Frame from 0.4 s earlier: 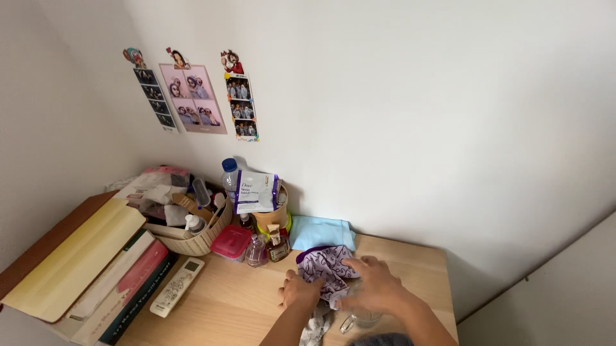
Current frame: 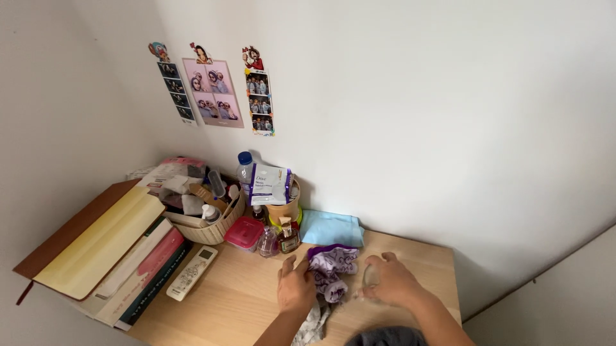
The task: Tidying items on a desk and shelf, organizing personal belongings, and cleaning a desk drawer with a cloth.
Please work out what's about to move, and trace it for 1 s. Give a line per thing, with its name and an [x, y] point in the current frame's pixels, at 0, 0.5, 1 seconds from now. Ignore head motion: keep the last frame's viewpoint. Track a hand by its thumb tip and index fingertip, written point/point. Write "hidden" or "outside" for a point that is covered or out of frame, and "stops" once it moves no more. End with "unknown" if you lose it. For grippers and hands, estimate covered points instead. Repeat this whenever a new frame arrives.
clear glass mug: [371, 283] [376, 271] [376, 271]
left hand: [307, 275]/[306, 261] [318, 278]/[328, 266] [313, 269]/[324, 259]
right hand: [360, 300]/[364, 261] outside/[386, 311] [392, 306]/[398, 276]

